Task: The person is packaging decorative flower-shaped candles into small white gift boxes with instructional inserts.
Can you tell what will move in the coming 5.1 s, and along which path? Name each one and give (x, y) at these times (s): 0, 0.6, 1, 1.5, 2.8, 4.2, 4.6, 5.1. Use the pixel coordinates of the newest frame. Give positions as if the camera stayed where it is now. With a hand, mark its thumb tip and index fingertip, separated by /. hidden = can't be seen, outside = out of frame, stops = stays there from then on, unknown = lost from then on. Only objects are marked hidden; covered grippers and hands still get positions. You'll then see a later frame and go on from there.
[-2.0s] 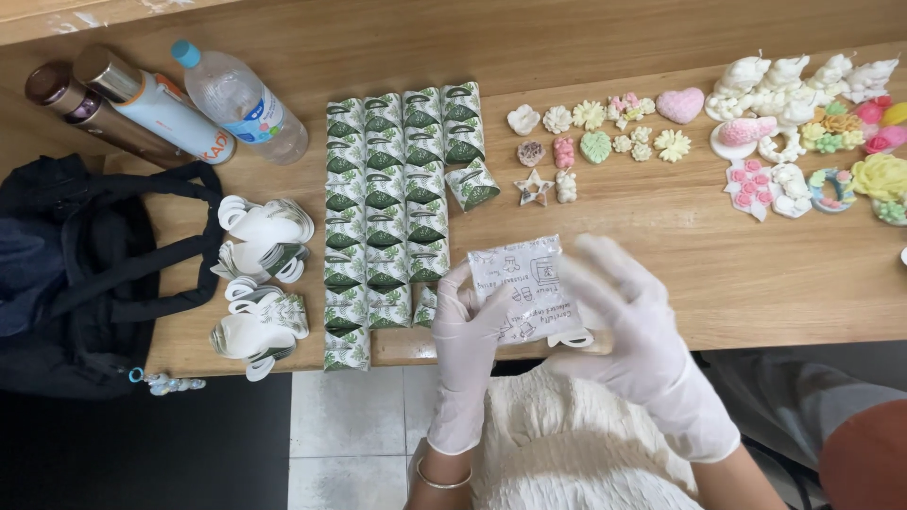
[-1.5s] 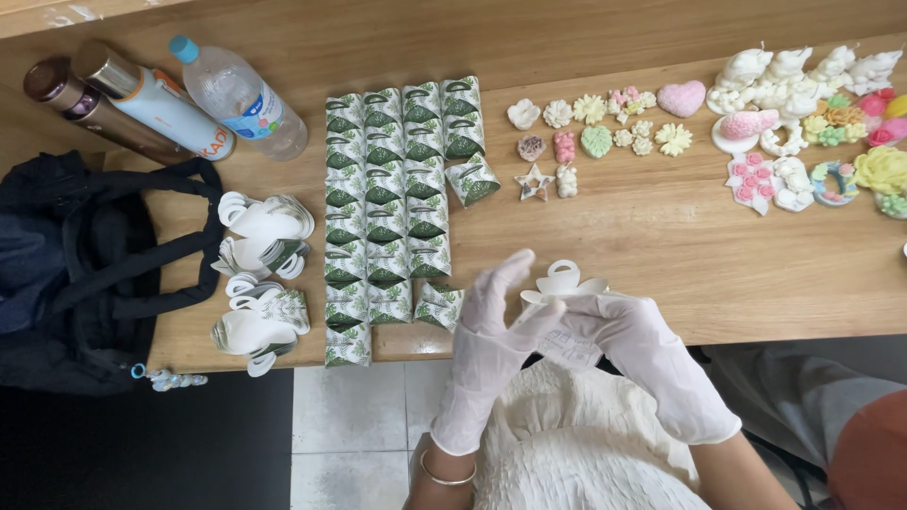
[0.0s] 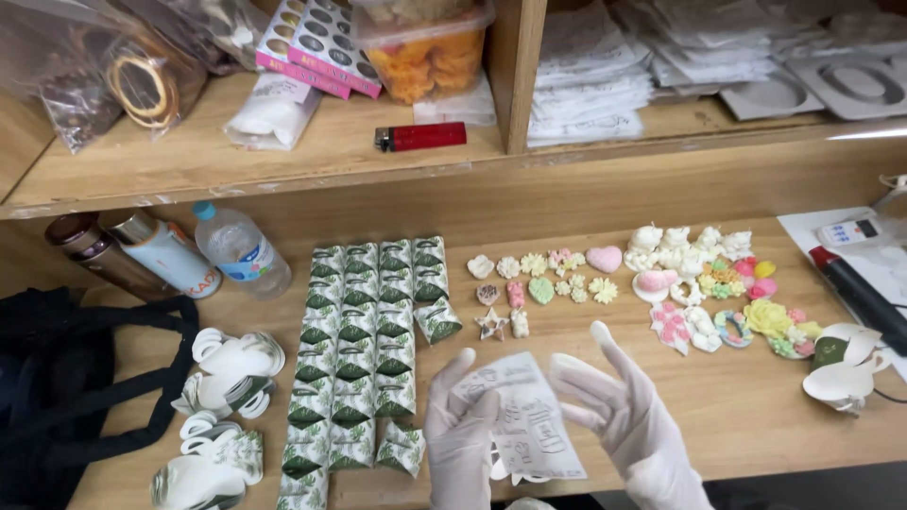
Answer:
small plastic bag with handwritten label: (522, 418) (626, 146) (564, 44) (555, 65) hidden hidden hidden hidden
flat white and green gift box blank: (507, 468) (507, 468) (507, 468) (507, 468) (533, 432) (231, 506) (189, 495) (213, 488)
left hand: (496, 397)/(468, 359) (477, 397)/(474, 374) (467, 402)/(469, 384) (480, 406)/(483, 392) (517, 464)/(506, 432) outside/(204, 497) (165, 507)/(148, 502) (201, 492)/(175, 484)
right hand: (631, 471)/(596, 339) (654, 209)/(662, 151) (577, 52)/(570, 50) (564, 95)/(554, 82) (566, 432)/(573, 402) (485, 454)/(476, 420) (499, 444)/(491, 424) (496, 453)/(484, 437)

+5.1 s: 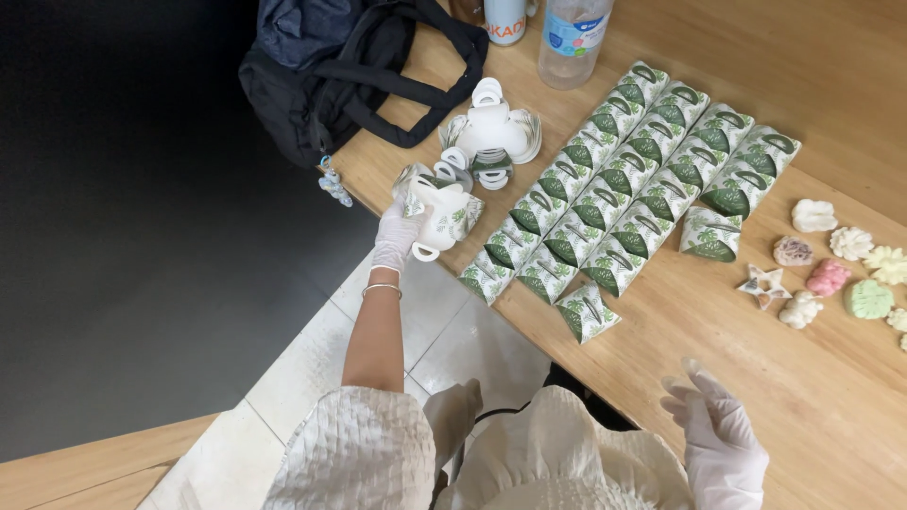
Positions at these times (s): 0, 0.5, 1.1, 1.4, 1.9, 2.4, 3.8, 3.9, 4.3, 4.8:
flat white and green gift box blank: (441, 213) (433, 204) (455, 195) stops
green leaf-print gift box with white interior: (710, 234) (710, 234) (710, 234) (710, 234) (726, 234) (724, 254) (690, 395) stops
left hand: (432, 208)/(418, 188) (418, 204)/(401, 187) (410, 195)/(399, 186) (407, 200)/(386, 162) (736, 264)/(770, 198) (761, 280)/(787, 240) (738, 424)/(741, 419) (738, 426)/(739, 420) (744, 432)/(743, 427) (745, 444)/(774, 415)
right hand: (694, 396)/(690, 373) (689, 401)/(684, 383) (684, 399)/(681, 381) (682, 409)/(678, 394) (705, 439)/(699, 409) (761, 461)/(760, 442) (736, 410)/(734, 418) (735, 409)/(726, 415) (746, 414)/(734, 423) (741, 410)/(738, 420)

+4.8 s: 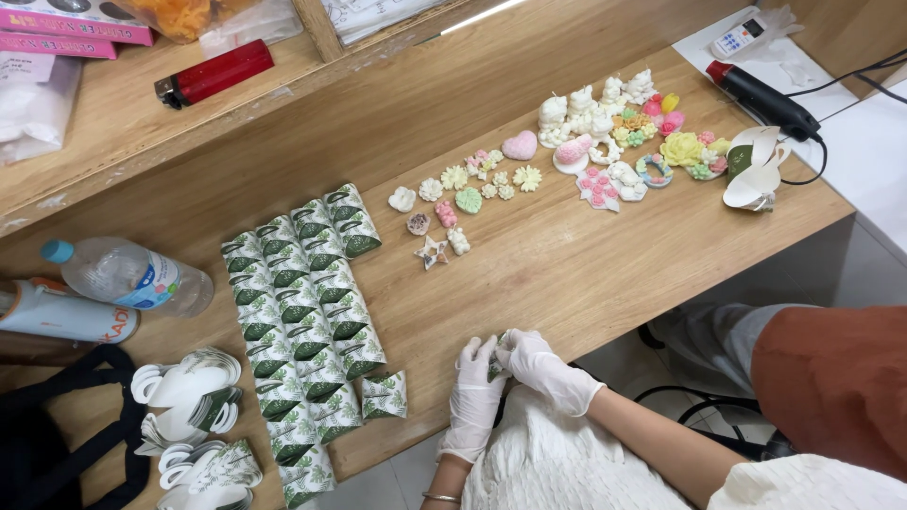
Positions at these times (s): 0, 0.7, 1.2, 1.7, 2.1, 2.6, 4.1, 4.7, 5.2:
green leaf-print gift box with white interior: (497, 361) (485, 366) (488, 360) (492, 360) (493, 362) (496, 360) (498, 343) (488, 352) (479, 347)
left hand: (507, 371)/(491, 341) (472, 393)/(468, 381) (502, 394)/(482, 363) (492, 394)/(483, 369) (477, 387)/(470, 370) (474, 388)/(472, 367) (504, 395)/(473, 338) (489, 401)/(464, 352) (486, 388)/(468, 356)
right hand: (496, 350)/(506, 353) (500, 365)/(499, 348) (489, 371)/(496, 355) (491, 362)/(501, 355) (500, 349)/(501, 339) (525, 330)/(527, 328) (483, 348)/(489, 349) (488, 366)/(495, 331) (487, 353)/(490, 334)

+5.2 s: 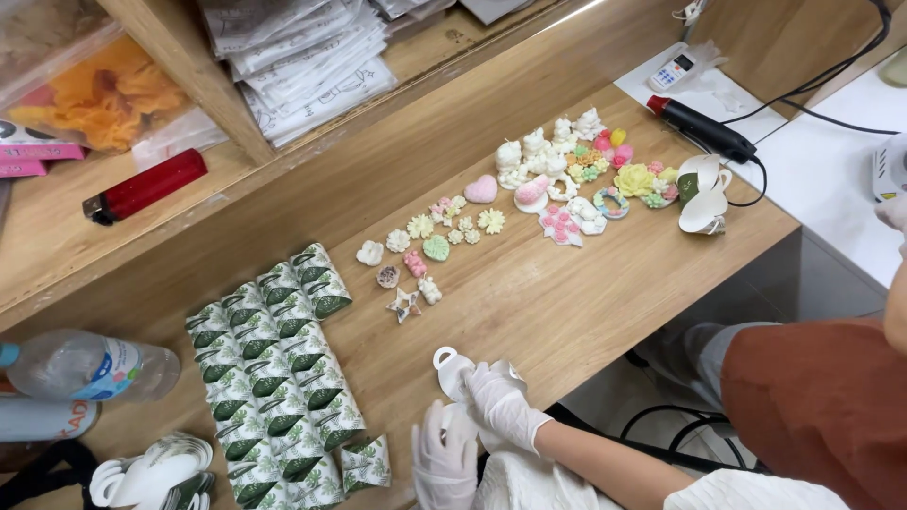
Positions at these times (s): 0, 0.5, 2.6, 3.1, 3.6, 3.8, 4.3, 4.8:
green leaf-print gift box with white interior: (465, 390) (377, 330) (440, 270) (411, 302) (350, 417) (335, 443) outside outside
small plastic bag with handwritten label: hidden hidden (465, 364) (468, 346) (468, 356) (462, 350) (456, 346) (464, 358)
left hand: (473, 440)/(453, 407) (501, 446)/(474, 404) (475, 417)/(456, 378) (480, 396)/(458, 359) (481, 398)/(452, 358) (481, 399)/(453, 361) (486, 395)/(459, 371) (445, 379)/(456, 369)
right hand: (473, 399)/(475, 379) (465, 347)/(470, 360) unknown

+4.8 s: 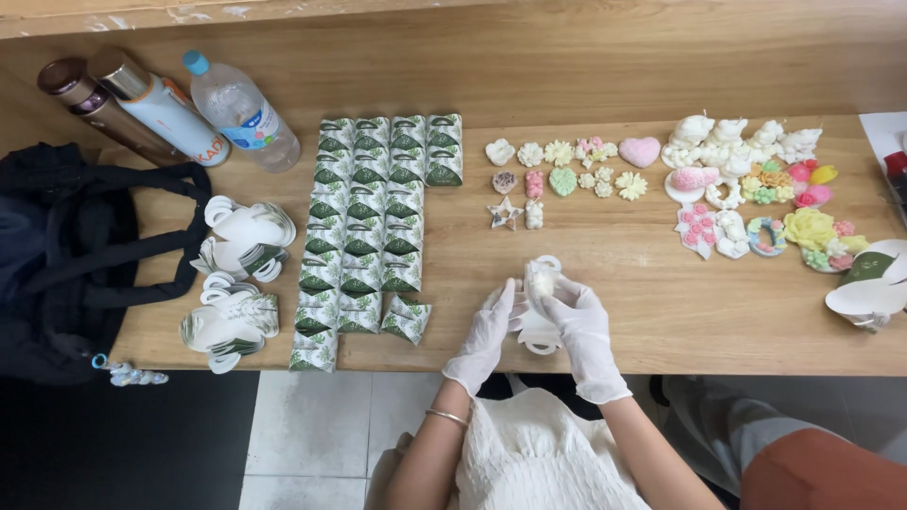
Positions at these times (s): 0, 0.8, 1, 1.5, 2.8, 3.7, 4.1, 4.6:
small plastic bag with handwritten label: (540, 285) (549, 294) (558, 295) (553, 308) (568, 299) (555, 316) (550, 328) (513, 309)
small white molded candle: (540, 283) (569, 289) (576, 298) hidden (576, 296) (550, 312) (534, 315) (479, 291)
left hand: (513, 294)/(523, 293) (529, 298)/(533, 281) (526, 294)/(530, 281) (517, 285)/(520, 290) (496, 285)/(514, 283) (526, 297)/(540, 283) (519, 295)/(535, 287) (458, 291)/(465, 269)
right hand: (542, 297)/(551, 284) (581, 299)/(575, 291) (606, 287)/(582, 280) (572, 293)/(585, 264) (582, 328)/(581, 306) (576, 350)/(573, 326) (587, 352)/(586, 324) (574, 352)/(575, 345)

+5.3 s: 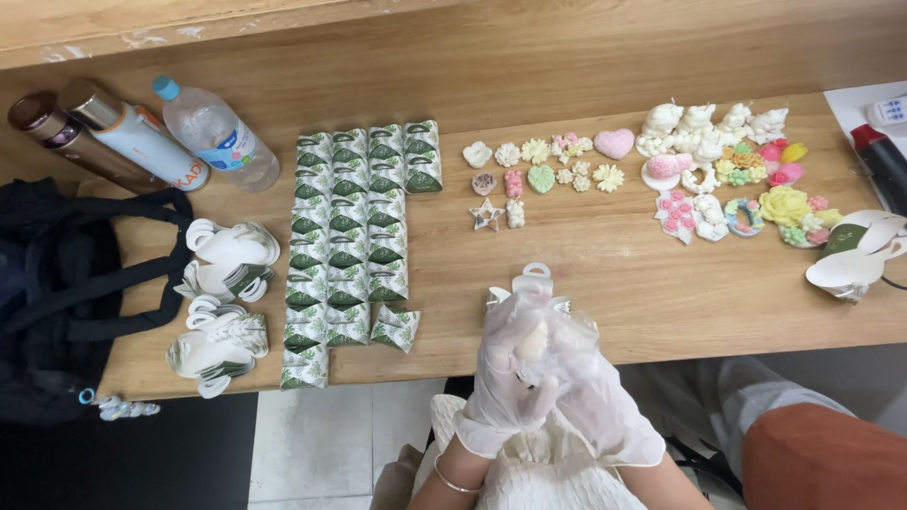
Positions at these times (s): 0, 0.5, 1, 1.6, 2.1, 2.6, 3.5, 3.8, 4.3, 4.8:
small plastic bag with handwritten label: (550, 347) (556, 352) (503, 334) (466, 304) (492, 313) (510, 325) hidden hidden (533, 315) (535, 324)
small white molded candle: (534, 340) (559, 339) (555, 323) (558, 308) (546, 310) (553, 315) (572, 336) (574, 338) (578, 335) (587, 329)
left hand: (554, 378)/(524, 314) (552, 363)/(526, 306) (489, 336)/(468, 289) (509, 326)/(504, 292) (545, 335)/(530, 314) (539, 330)/(527, 321) (552, 337)/(540, 328) (559, 339)/(543, 329) (560, 341)/(545, 335) (578, 357)/(573, 330)
right hand: (539, 366)/(529, 330) (571, 345)/(535, 317) (559, 331)/(552, 311) (588, 313)/(565, 289) (572, 318)/(557, 290) (569, 328)/(562, 299) (565, 364)/(581, 342) (579, 341)/(562, 312) (566, 360)/(584, 350) (586, 357)/(598, 349)

